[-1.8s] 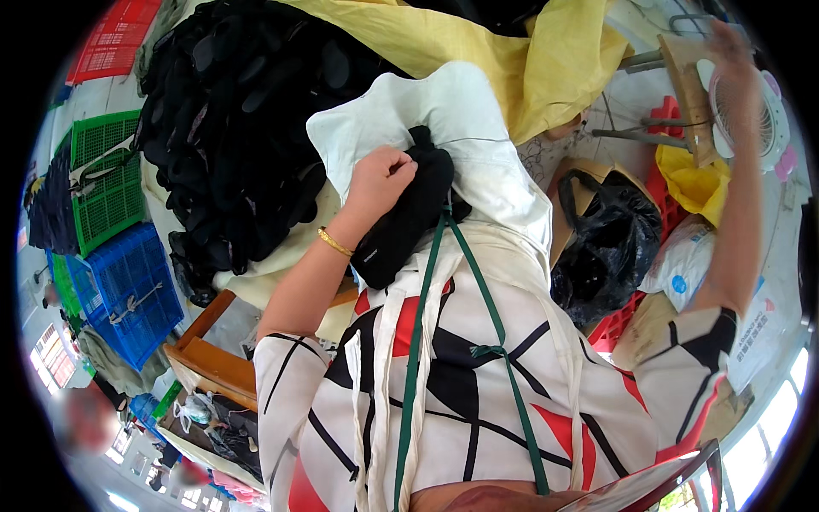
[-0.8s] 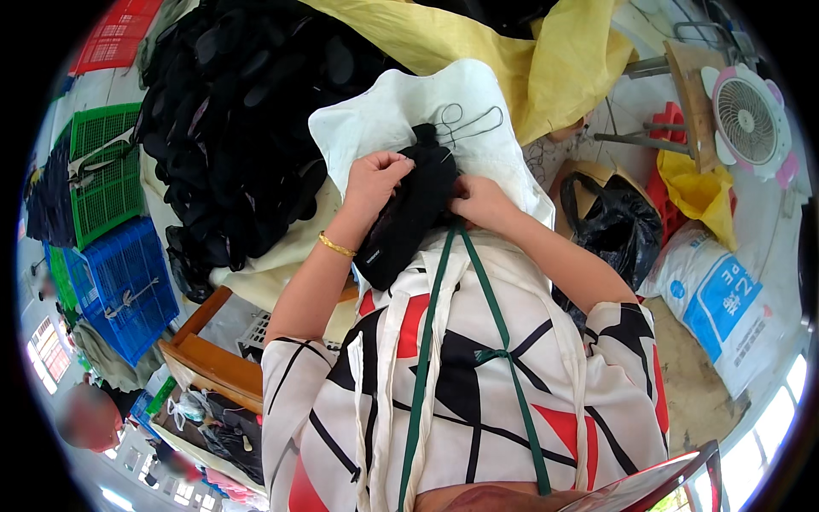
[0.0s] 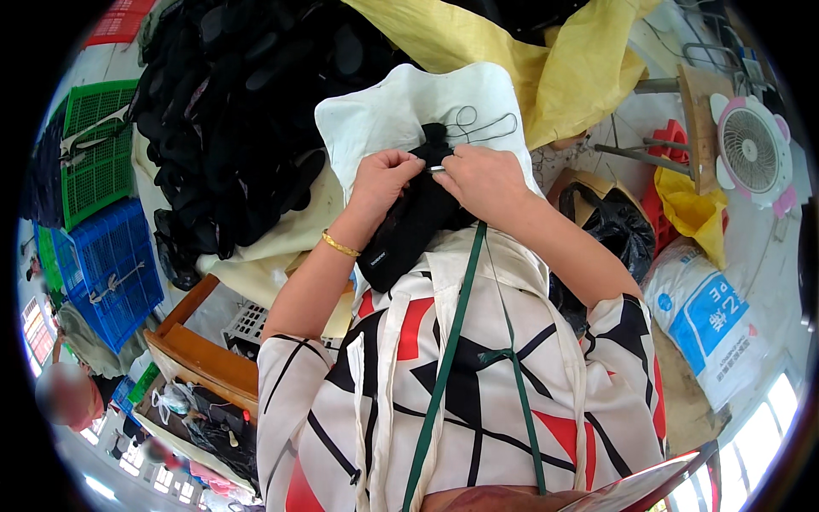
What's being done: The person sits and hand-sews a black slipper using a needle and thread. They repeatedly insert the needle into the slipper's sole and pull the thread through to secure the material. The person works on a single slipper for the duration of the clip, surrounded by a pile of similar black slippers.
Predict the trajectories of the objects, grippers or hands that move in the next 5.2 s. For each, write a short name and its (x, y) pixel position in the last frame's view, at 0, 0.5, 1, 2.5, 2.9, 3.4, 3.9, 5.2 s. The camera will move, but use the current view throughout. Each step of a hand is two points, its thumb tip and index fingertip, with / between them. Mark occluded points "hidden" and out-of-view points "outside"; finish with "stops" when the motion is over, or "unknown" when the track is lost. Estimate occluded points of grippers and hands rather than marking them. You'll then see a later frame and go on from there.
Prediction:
black slipper: (408, 221) (407, 224) (405, 223) (373, 152) (351, 162) (356, 160) (368, 156) hidden
small metal thread snips: (440, 169) (438, 169) (433, 196) (453, 202) stops
left hand: (421, 162)/(421, 166) (422, 162)/(421, 166) (419, 160)/(419, 161) (400, 171)/(391, 173) (411, 163)/(399, 171) (400, 169)/(392, 172) (399, 166)/(383, 169) (422, 126)/(414, 122)
right hand: (441, 180)/(457, 177) (440, 177)/(456, 177) (441, 202)/(447, 183) (568, 127)/(568, 117) (395, 144)/(404, 136) (400, 137)/(412, 138) (424, 155)/(436, 158) (479, 123)/(470, 131)

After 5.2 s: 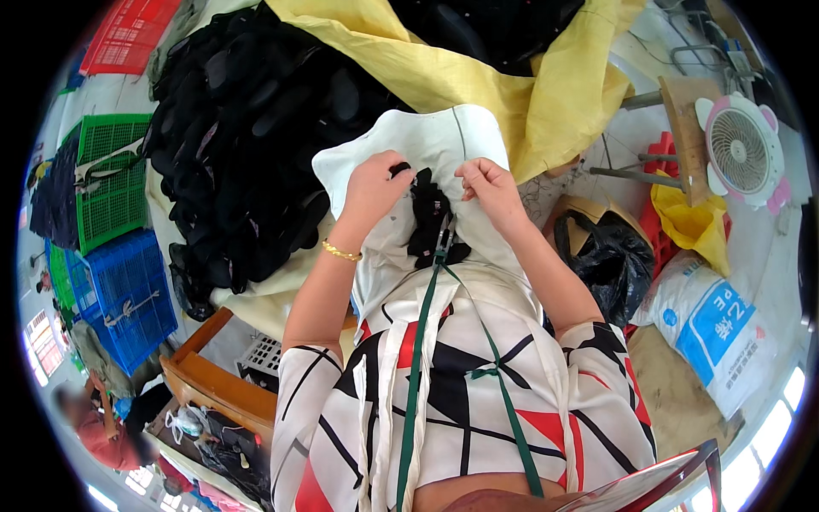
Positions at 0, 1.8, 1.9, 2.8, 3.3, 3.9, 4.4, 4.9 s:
needle with black thread: (458, 174) hidden hidden (408, 236) (405, 248) (407, 251) (411, 255) hidden
small black bow with rhinestone: (401, 169) (425, 194) (426, 195) (408, 241) (404, 253) (407, 255) (405, 255) (394, 249)
left hand: (412, 172)/(404, 169) (420, 217)/(425, 212) (417, 217)/(422, 212) (393, 246)/(394, 232) (401, 257)/(400, 242) (405, 260)/(403, 246) (409, 265)/(406, 252) (409, 253)/(406, 243)
right hand: (463, 166)/(456, 174) (431, 193)/(430, 190) (429, 198)/(428, 193) (427, 239)/(418, 234) (419, 247)/(415, 248) (422, 250)/(418, 252) (415, 253)/(413, 242) (402, 261)/(402, 257)

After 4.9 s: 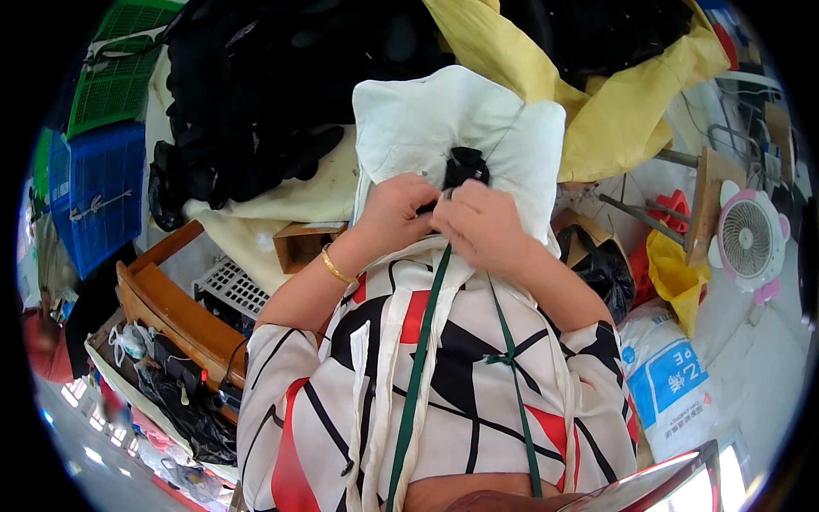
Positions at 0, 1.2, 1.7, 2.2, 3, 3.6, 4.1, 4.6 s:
black slipper: hidden (286, 147) (312, 138) (328, 147) (378, 173) (394, 170) (400, 174) (399, 178)
needle with black thread: hidden hidden hidden hidden hidden (427, 164) (421, 174) (421, 179)
small black bow with rhinestone: (433, 205) (487, 179) (525, 163) (515, 161) (491, 167) (471, 155) stops
left hand: (441, 214)/(442, 203) (461, 180)/(462, 178) (321, 144)/(316, 145) (336, 156)/(328, 153) (403, 209)/(393, 193) (396, 166)/(411, 164) (404, 170)/(412, 172) (406, 175)/(410, 169)
right hand: (440, 220)/(443, 217) (497, 181)/(495, 169) (532, 161)/(531, 156) (521, 156)/(518, 152) (504, 167)/(499, 165) (430, 187)/(429, 184) stops

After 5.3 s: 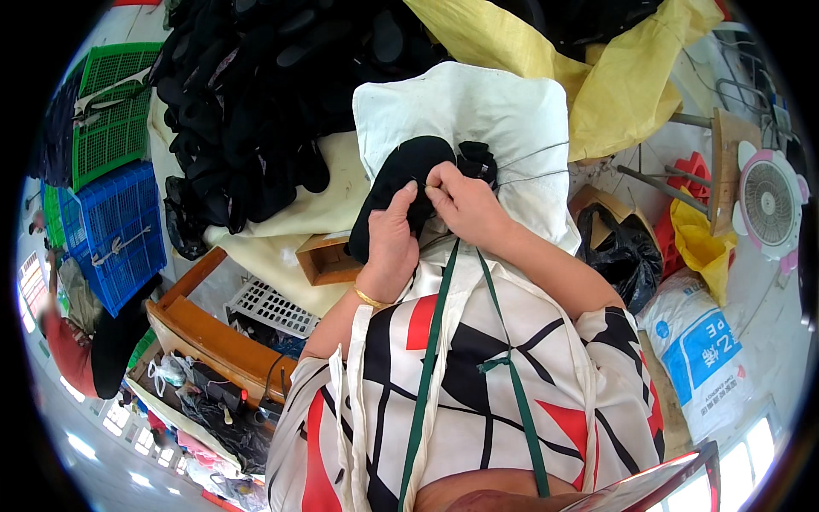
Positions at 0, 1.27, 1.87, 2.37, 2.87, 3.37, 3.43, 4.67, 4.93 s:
black slipper: (398, 192) (393, 125) (480, 176) (472, 174) stops
needle with black thread: (426, 187) (735, 235) (504, 221) (540, 185) (481, 199) (479, 201) (480, 201) (497, 181) (483, 199)
small black bow with rhinestone: (473, 155) (410, 144) (473, 172) (454, 195) (463, 203) (463, 203) (463, 203) (480, 202) (468, 208)
left hand: (412, 184)/(419, 182) (424, 160)/(405, 139) (492, 186)/(481, 166) (472, 200)/(460, 191) (459, 189)/(465, 193) (459, 188)/(464, 194) (459, 189)/(464, 194) (485, 206)/(480, 201) (484, 212)/(479, 204)
right hand: (431, 189)/(434, 183) (743, 229)/(739, 231) (506, 230)/(516, 225) (547, 187)/(550, 189) (494, 211)/(489, 207) (495, 213)/(487, 206) (494, 212)/(488, 203) (504, 193)/(497, 176) (487, 206)/(490, 200)

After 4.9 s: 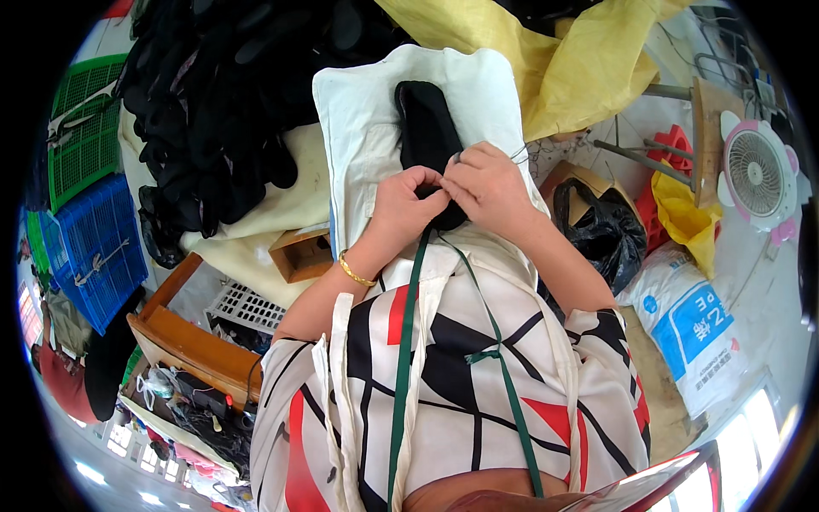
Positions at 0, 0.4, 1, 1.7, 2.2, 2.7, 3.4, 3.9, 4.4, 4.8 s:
needle with black thread: (444, 178) (506, 151) (799, 245) (447, 186) (442, 187) (425, 188) (410, 196) (653, 68) (729, 84) (428, 205)
small black bow with rhinestone: (431, 189) (437, 194) (439, 201) (440, 203) (439, 204) (426, 198) (426, 207) stops
left hand: (448, 192)/(443, 184) (445, 197)/(439, 185) (437, 207)/(438, 198) (437, 213)/(437, 206) (436, 214)/(436, 207) (426, 214)/(431, 208) (417, 230)/(428, 215) (422, 218)/(424, 207) (422, 216)/(423, 206) (418, 217)/(413, 205)
right hand: (448, 185)/(451, 179) (526, 127)/(516, 142) (793, 236)/(793, 234) (465, 191)/(460, 185) (449, 191)/(447, 183) (430, 187)/(431, 179) (413, 194)/(419, 188) (691, 75)/(692, 87) (698, 75)/(693, 60) (446, 206)/(442, 201)

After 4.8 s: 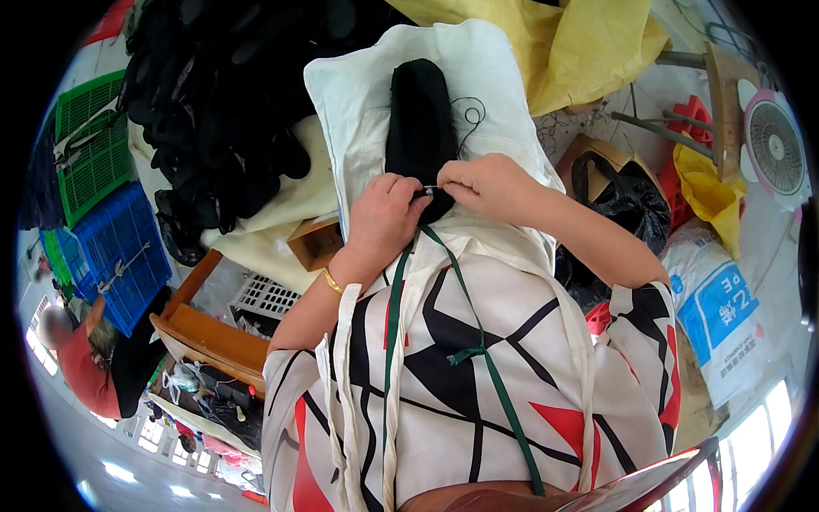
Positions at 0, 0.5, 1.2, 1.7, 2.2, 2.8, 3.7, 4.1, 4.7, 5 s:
needle with black thread: (433, 187) (434, 191) (417, 184) (405, 177) (413, 177) (403, 166) (692, 96) (771, 103) (436, 163) (435, 144)
right hand: (451, 187)/(447, 181) (454, 197)/(447, 189) (431, 185)/(433, 177) (409, 169)/(419, 166) (417, 181)/(426, 178) (405, 165)/(420, 166) unknown

